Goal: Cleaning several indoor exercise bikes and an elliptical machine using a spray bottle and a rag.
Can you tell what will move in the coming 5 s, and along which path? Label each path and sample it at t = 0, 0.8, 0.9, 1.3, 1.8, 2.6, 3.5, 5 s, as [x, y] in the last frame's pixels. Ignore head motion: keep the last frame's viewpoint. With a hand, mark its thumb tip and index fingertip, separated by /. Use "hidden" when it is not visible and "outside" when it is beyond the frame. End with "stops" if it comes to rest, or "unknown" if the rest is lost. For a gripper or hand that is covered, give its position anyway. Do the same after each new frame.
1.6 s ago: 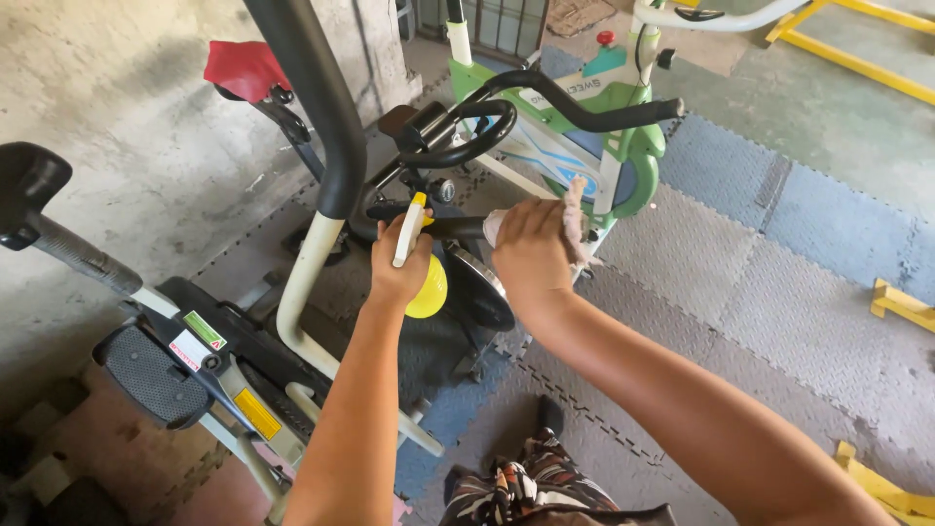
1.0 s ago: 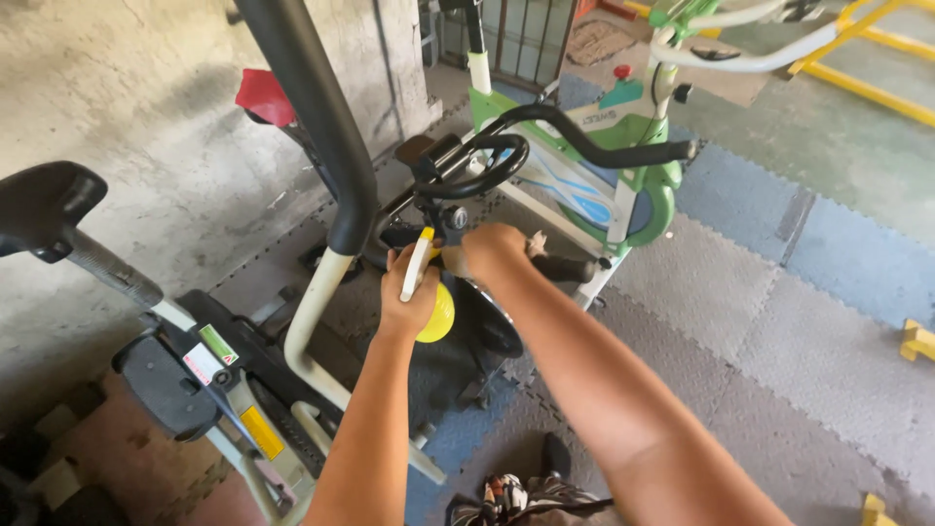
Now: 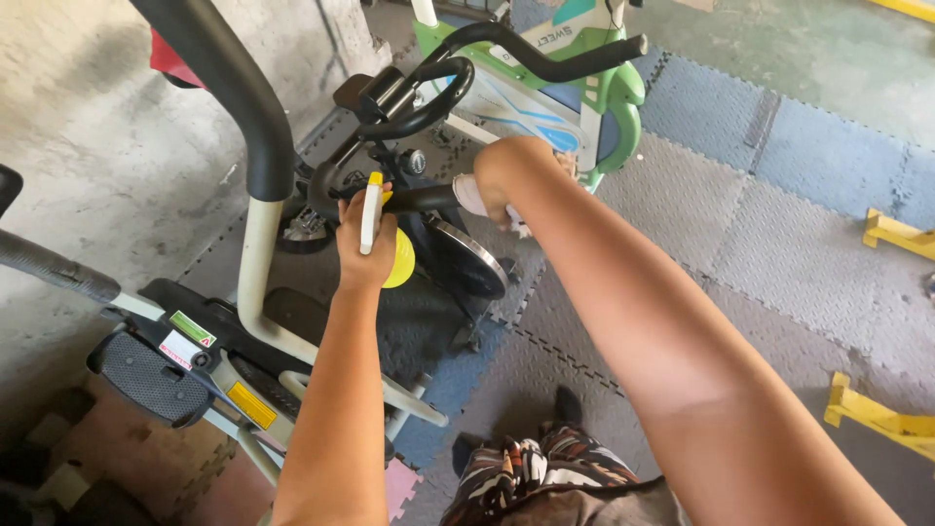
yellow spray bottle with white trigger head: [383, 240] [496, 312] [522, 324] [598, 304] [576, 274] [552, 279] [486, 269] [472, 263]
pale pink rag: [482, 194] [565, 235] [577, 248] [615, 233] [586, 218] [524, 225] [419, 203] [451, 221]
left hand: [387, 216]/[389, 191] [489, 301]/[470, 276] [516, 307]/[498, 290] [611, 290]/[612, 267] [588, 260]/[581, 254] [550, 264]/[535, 254] [484, 253]/[469, 248] [474, 250]/[449, 246]
right hand: [509, 214]/[505, 195] [570, 245]/[557, 235] [582, 247]/[577, 226] [640, 223]/[612, 223] [613, 213]/[587, 214] [526, 213]/[514, 221] [436, 215]/[416, 210] [459, 235]/[446, 220]

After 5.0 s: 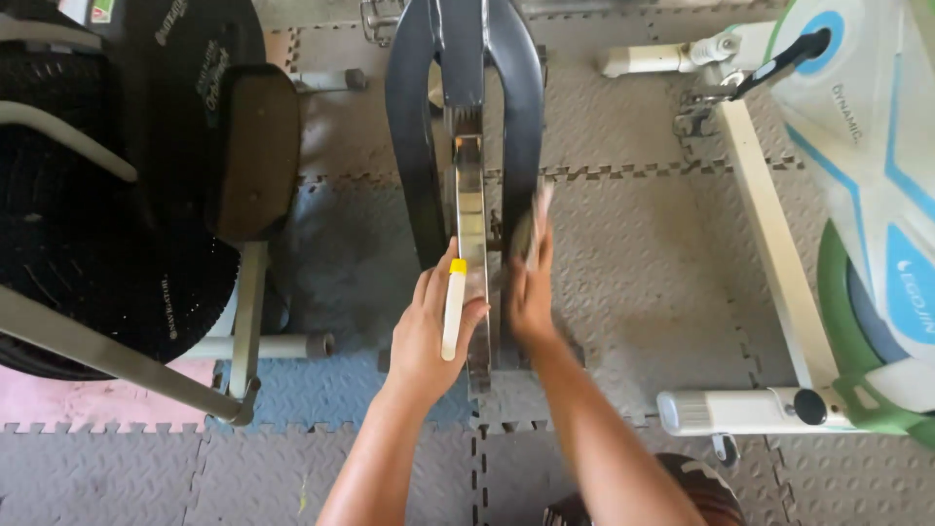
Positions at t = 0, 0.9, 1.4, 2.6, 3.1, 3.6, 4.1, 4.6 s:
yellow spray bottle with white trigger head: [450, 321] [440, 325] [438, 316] [425, 347] [396, 365] [385, 359] [395, 349] [392, 343]
pale pink rag: [538, 226] [523, 221] [512, 345] [424, 65] [438, 190] [395, 270] [465, 69] [458, 150]
left hand: [484, 305]/[448, 245] [475, 304]/[440, 247] [475, 304]/[441, 245] [446, 318]/[426, 284] [406, 341]/[399, 308] [402, 349]/[398, 318] [408, 334]/[405, 303] [409, 337]/[401, 303]
right hand: [519, 261]/[536, 220] [499, 274]/[490, 230] [508, 380]/[491, 358] [458, 126]/[444, 65] [428, 238]/[419, 189] [433, 274]/[434, 261] [427, 129]/[410, 67] [452, 205]/[439, 168]

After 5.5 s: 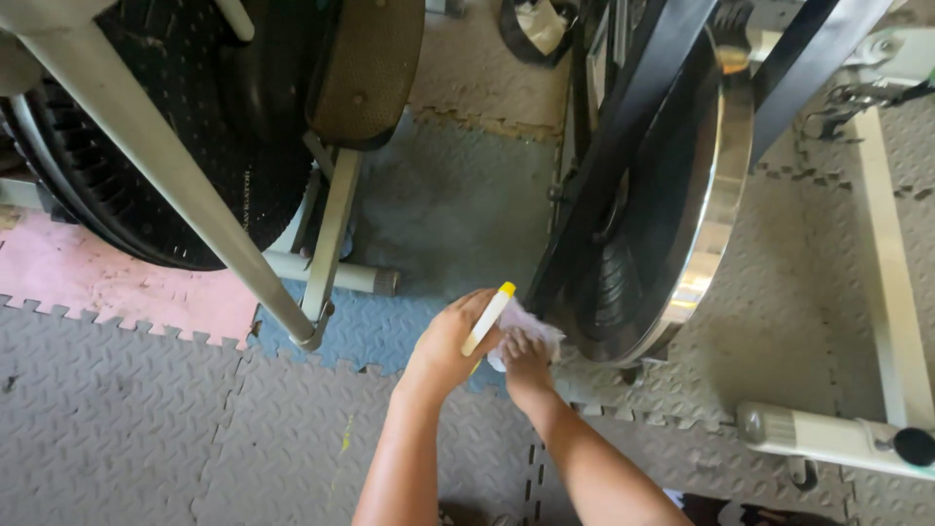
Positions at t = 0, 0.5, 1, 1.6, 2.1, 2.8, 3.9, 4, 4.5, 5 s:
yellow spray bottle with white trigger head: [481, 330] [459, 325] [442, 350] [462, 345] [477, 333] [519, 347] [544, 377] [549, 373] [548, 365] [557, 354]
pale pink rag: [526, 333] [518, 324] [500, 312] [484, 301] [554, 368] [545, 309] [631, 338] [608, 340] [681, 264] [668, 140]
left hand: [496, 334]/[498, 292] [476, 325]/[477, 287] [457, 348]/[457, 312] [481, 353]/[480, 320] [490, 336]/[491, 297] [539, 350]/[544, 310] [557, 372]/[569, 338] [562, 376]/[571, 342] [563, 345]/[572, 321] [576, 320]/[591, 282]
right hand: [515, 354]/[508, 330] [517, 343]/[521, 320] [490, 342]/[483, 316] [466, 342]/[463, 320] [570, 360]/[565, 356] [544, 323]/[548, 301] [618, 358]/[618, 333] [599, 358]/[586, 350] [672, 343]/[675, 308] [617, 207]/[604, 160]

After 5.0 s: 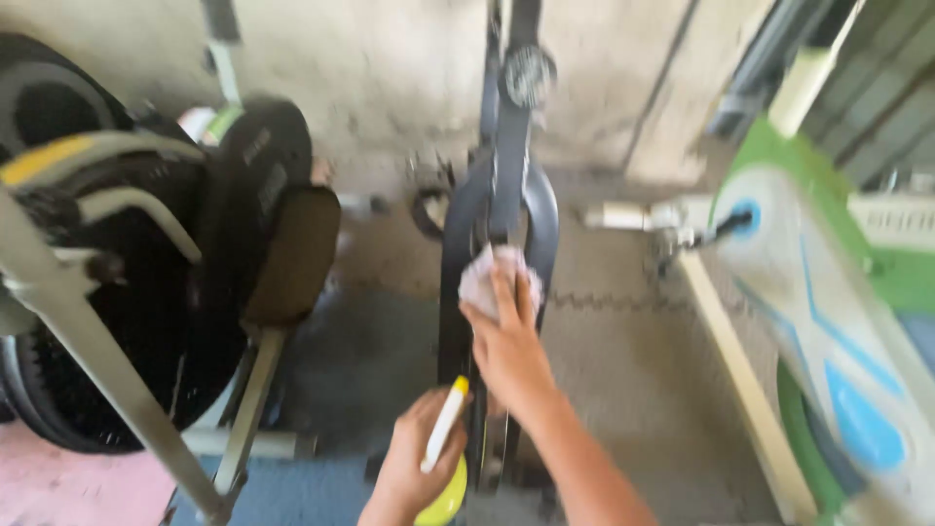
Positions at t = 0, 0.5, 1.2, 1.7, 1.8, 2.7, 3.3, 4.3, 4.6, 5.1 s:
yellow spray bottle with white trigger head: [444, 450] [450, 404] [433, 503] hidden hidden [187, 477] [348, 280] [334, 277] [322, 250] [335, 297]
pale pink rag: [500, 285] [500, 269] [535, 517] [672, 282] [666, 393] [515, 434] [493, 258] [476, 234] [489, 269] [488, 442]
left hand: [455, 420]/[463, 389] [469, 383]/[471, 354] [507, 466]/[482, 379] unknown
right hand: [479, 332]/[461, 303] [485, 336]/[469, 277] [533, 447]/[497, 407] [931, 280]/[715, 267] outside/[701, 287] [512, 431]/[520, 384] [457, 299]/[486, 266] [458, 285]/[480, 274] [454, 308]/[486, 293] [465, 485]/[505, 472]

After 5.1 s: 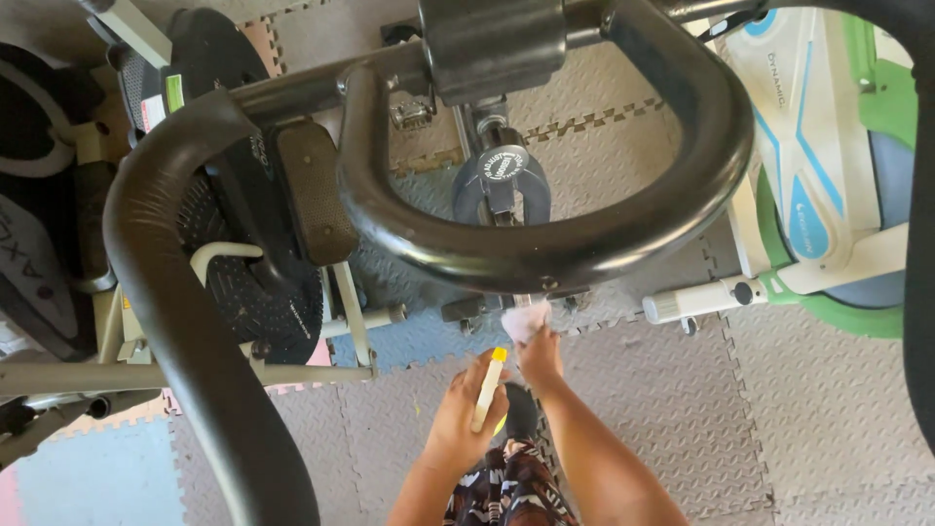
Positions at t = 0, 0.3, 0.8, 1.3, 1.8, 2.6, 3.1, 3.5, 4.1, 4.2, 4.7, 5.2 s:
yellow spray bottle with white trigger head: [488, 397] [491, 393] [489, 371] [494, 364] [483, 366] [476, 387] [461, 396] [462, 393] [462, 446] [456, 456] outside outside
pale pink rag: [524, 317] [499, 223] [508, 260] [515, 295] [503, 210] [499, 226] [496, 236] [531, 318] [526, 339] [518, 326] outside outside
left hand: [501, 393]/[497, 353] [501, 389]/[497, 347] [500, 366]/[491, 327] [506, 360]/[500, 322] [499, 362]/[493, 327] [487, 379]/[481, 341] [475, 387]/[473, 350] [475, 388]/[472, 352] [477, 436]/[472, 396] [472, 448]/[461, 405] outside outside
right hand: [518, 343]/[537, 328] [496, 271]/[510, 250] [501, 284]/[516, 264] [504, 295]/[521, 272] [497, 267]/[513, 246] [499, 291]/[521, 267] [495, 258]/[516, 241] [526, 327]/[538, 318] [528, 353]/[531, 325] [528, 347]/[526, 311] outside outside

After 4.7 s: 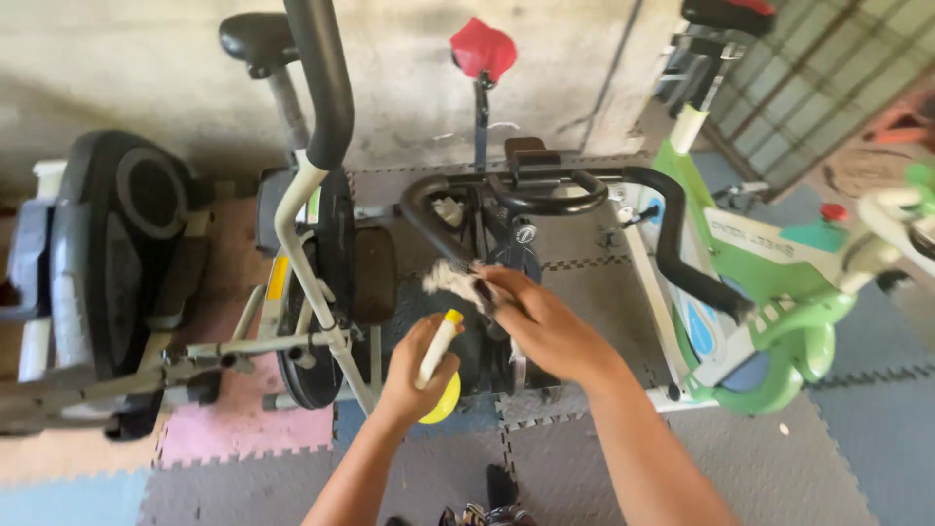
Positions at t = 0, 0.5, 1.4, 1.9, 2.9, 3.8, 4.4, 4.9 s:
yellow spray bottle with white trigger head: [437, 371] [410, 377] [491, 415] [552, 367] [535, 351] [525, 358] [527, 353] [542, 341]
pale pink rag: [460, 283] [471, 299] [662, 278] [697, 277] [659, 237] [698, 263] [663, 221] [539, 192]
left hand: [452, 360]/[457, 328] [428, 364]/[446, 330] [519, 411]/[543, 365] [574, 341]/[560, 301] [547, 332]/[536, 301] [537, 343]/[526, 315] [539, 344]/[540, 303] [544, 328]/[545, 292]
right hand: [498, 298]/[486, 272] [492, 316]/[482, 294] [660, 316]/[675, 277] [701, 278]/[709, 262] [650, 231]/[665, 226] [662, 288]/[682, 255] [650, 241]/[655, 233] [527, 206]/[527, 173]

